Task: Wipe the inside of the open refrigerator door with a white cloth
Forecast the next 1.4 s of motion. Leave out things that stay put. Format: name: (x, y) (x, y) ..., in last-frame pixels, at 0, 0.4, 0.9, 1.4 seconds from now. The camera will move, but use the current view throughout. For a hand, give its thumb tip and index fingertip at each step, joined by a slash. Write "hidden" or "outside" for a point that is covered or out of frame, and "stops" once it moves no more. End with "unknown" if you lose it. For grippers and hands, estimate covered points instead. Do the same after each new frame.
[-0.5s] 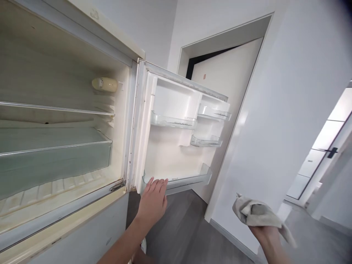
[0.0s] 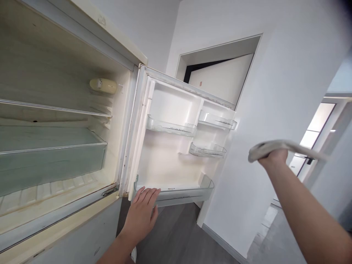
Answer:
white cloth: (275, 147) (273, 140) (270, 130) (229, 200)
white refrigerator door with clear shelves: (179, 141) (185, 145) (184, 140) (180, 139)
left hand: (155, 204)/(161, 190) (149, 208)/(155, 195) (150, 208)/(155, 198) (151, 207)/(155, 198)

